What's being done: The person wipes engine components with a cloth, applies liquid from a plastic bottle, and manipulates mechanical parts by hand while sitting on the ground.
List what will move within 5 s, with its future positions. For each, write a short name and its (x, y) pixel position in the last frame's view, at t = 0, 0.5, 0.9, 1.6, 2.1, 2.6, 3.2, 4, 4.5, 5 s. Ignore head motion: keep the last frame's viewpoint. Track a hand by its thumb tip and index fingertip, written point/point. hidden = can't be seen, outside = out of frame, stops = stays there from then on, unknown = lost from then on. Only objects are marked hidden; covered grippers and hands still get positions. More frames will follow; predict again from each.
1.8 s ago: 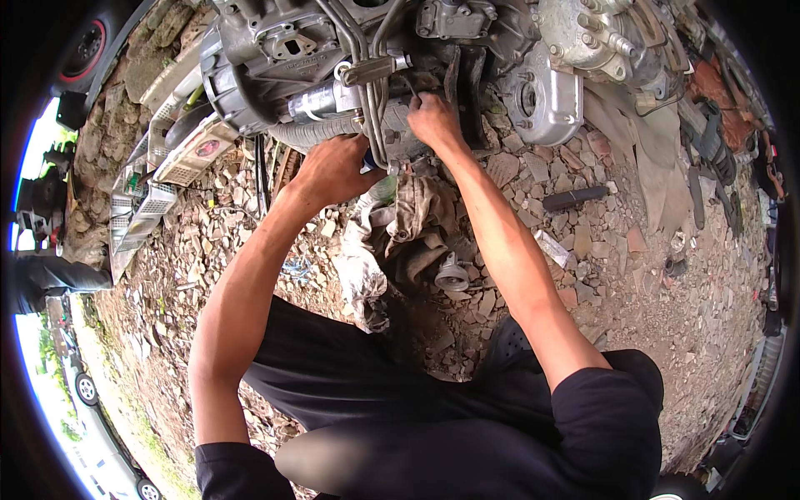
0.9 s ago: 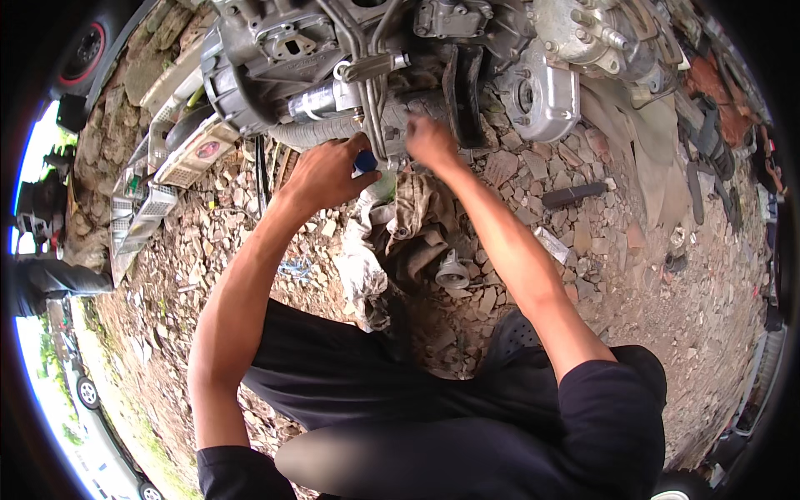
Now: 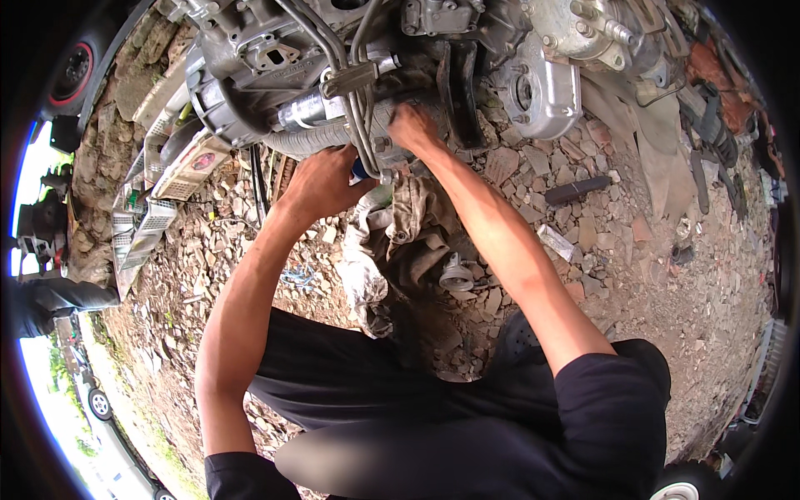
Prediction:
clear plastic bottle with blue cap: (378, 192) (375, 194) (372, 196) (391, 197) (455, 190) (469, 173) (465, 193) (449, 137) (460, 106) (456, 105)
small metal wrench: hidden hidden hidden (418, 156) (453, 104) (474, 122) (503, 150) (203, 59) hidden hidden
left hand: (374, 182)/(352, 164) (369, 185)/(356, 158) (362, 187)/(348, 162) (406, 171)/(388, 159) (483, 169)/(456, 142) (487, 120)/(468, 106) (496, 125)/(467, 108) (248, 70)/(252, 61) (329, 122)/(318, 125) (327, 126)/(318, 125)
right hand: (400, 119)/(404, 115) (399, 117)/(395, 110) (433, 182)/(433, 188) (428, 167)/(427, 152) (479, 128)/(467, 121) (492, 124)/(479, 116) (470, 222)/(448, 167) (436, 126)/(437, 129) (440, 91)/(449, 99) (435, 93)/(450, 95)

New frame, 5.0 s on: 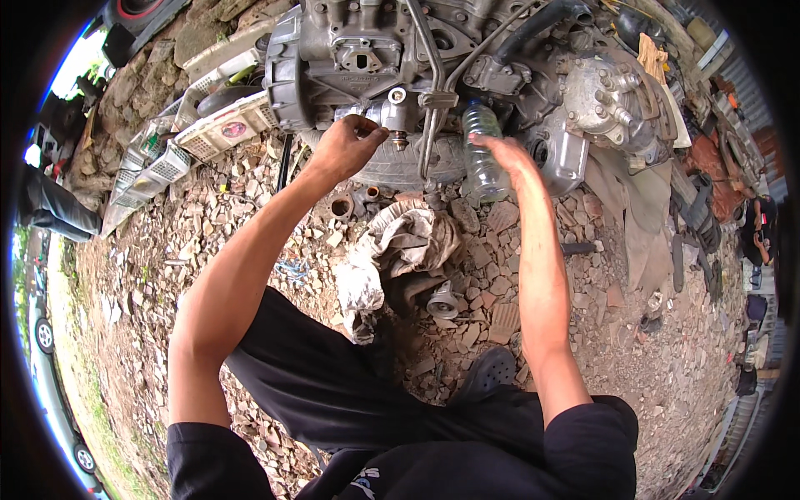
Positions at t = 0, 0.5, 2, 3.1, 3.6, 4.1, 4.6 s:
clear plastic bottle with blue cap: (485, 152) (522, 133) (465, 143) (498, 122) (484, 154) (462, 223) (465, 218)
small metal wrench: hidden hidden hidden hidden hidden (412, 235) (410, 214)
left hand: (387, 133)/(374, 132) (400, 131)/(385, 132) (405, 139)/(388, 139) (412, 149)/(397, 145) (403, 149)/(400, 150) (407, 208)/(406, 200) (415, 221)/(412, 205)
right hand: (472, 138)/(481, 144) (511, 144)/(527, 120) (481, 149)/(478, 137) (512, 132)/(513, 126) (494, 174)/(505, 153) (456, 240)/(480, 218) (458, 223)/(473, 206)

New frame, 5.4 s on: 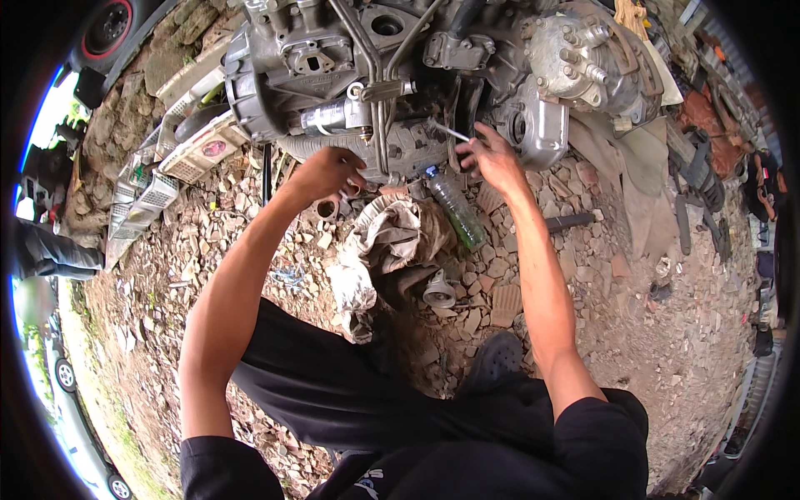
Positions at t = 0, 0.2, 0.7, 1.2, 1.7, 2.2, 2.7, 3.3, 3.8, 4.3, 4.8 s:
small metal wrench: (451, 131) (447, 99) (429, 98) (446, 103) (450, 105) (453, 110) (442, 110) (424, 102) (441, 104) stops
left hand: (358, 166)/(361, 169) (323, 94)/(355, 108) (407, 133)/(405, 137) (408, 109)/(396, 129) (397, 99)/(384, 96) (398, 105)/(384, 95) (408, 111)/(399, 94) (403, 107)/(393, 105) (328, 83)/(355, 91) (407, 113)/(400, 114) (406, 114)/(401, 117)
right hand: (474, 138)/(472, 127) (448, 117)/(451, 110) (435, 111)/(435, 113) (447, 110)/(449, 113) (451, 110)/(449, 117) (456, 118)/(453, 121) (447, 109)/(447, 108) (425, 111)/(425, 108) (439, 117)/(444, 105) (444, 107)/(445, 100) (439, 111)/(439, 101)

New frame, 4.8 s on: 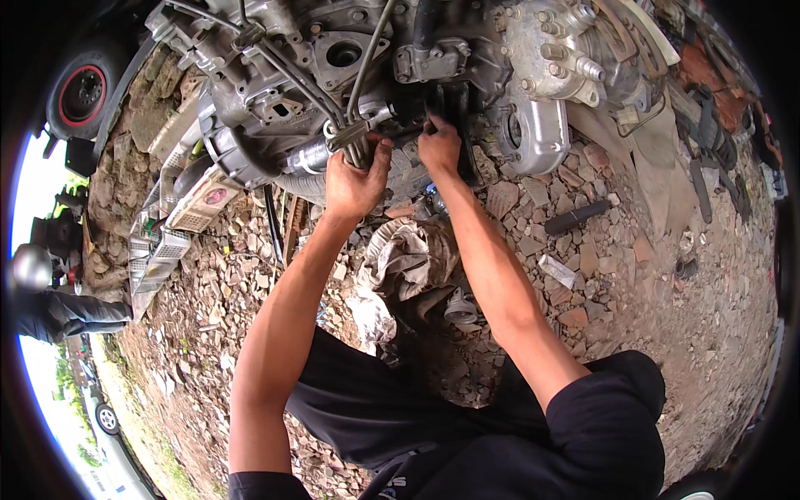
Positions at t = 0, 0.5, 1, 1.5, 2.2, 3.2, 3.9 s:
small metal wrench: (428, 115) (419, 125) (419, 130) (420, 127) (420, 124) (417, 124) (427, 125)
left hand: (387, 144)/(384, 146) (386, 144)/(383, 145) (399, 142)/(393, 143) stops

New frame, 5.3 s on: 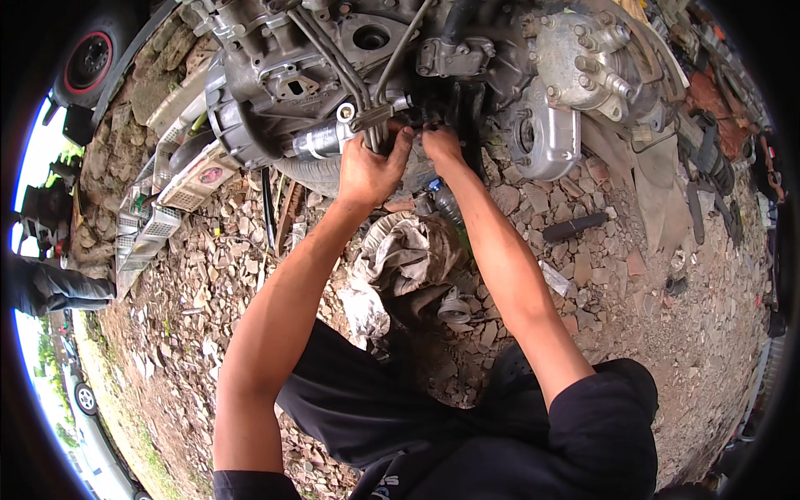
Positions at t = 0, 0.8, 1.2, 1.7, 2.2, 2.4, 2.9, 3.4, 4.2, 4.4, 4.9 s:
small metal wrench: (422, 127) (413, 130) (408, 126) hidden hidden hidden (413, 133) (417, 138) (416, 137) (398, 142) (404, 133)
left hand: (409, 132)/(401, 138) (406, 130)/(400, 138) (388, 139)/(384, 145) (389, 203)/(360, 154) (386, 230)/(368, 173) (379, 238)/(360, 183) (394, 212)/(368, 180) (384, 174)/(359, 165) stops
right hand: (421, 132)/(423, 134) (420, 126)/(423, 127) (409, 130)/(408, 134) (411, 134)/(417, 133) (418, 124)/(423, 127) (412, 129)/(420, 127) (424, 133)/(426, 133) (417, 144)/(425, 134) (414, 143)/(416, 143) (399, 146)/(400, 145) (405, 144)/(412, 134)

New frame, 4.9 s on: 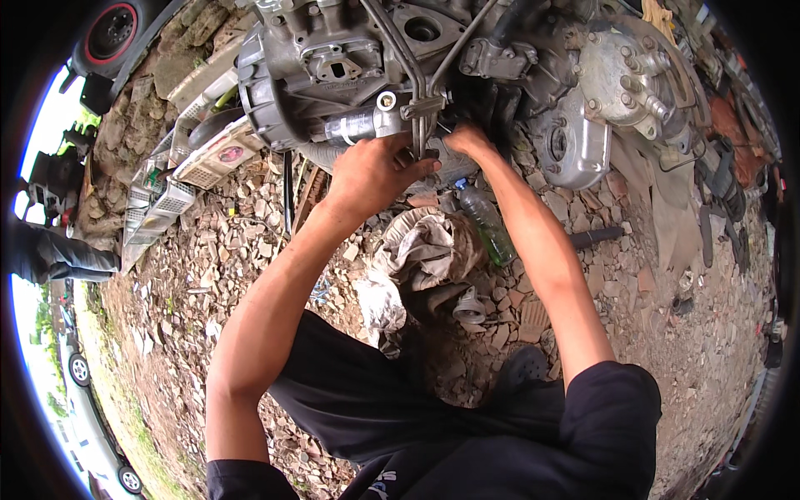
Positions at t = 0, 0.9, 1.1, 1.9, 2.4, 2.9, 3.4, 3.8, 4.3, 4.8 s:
small metal wrench: (445, 127) (479, 125) (450, 137) (435, 141) hidden hidden hidden hidden hidden (441, 139)
left hand: (434, 168)/(411, 153) (453, 166)/(421, 150) (434, 168)/(405, 156) (438, 167)/(407, 155) (434, 171)/(407, 157) (437, 164)/(412, 141) (448, 170)/(441, 142) (430, 168)/(418, 143) (423, 180)/(412, 161) (410, 182)/(403, 161)
right hand: (445, 139)/(452, 130) (473, 142)/(477, 141) (454, 137)/(459, 138) (441, 141)/(452, 137) (448, 126)/(450, 130) (489, 138)/(488, 132) (490, 146)/(497, 138) (458, 151)/(453, 151) (440, 143)/(446, 136) (440, 142)/(447, 130)

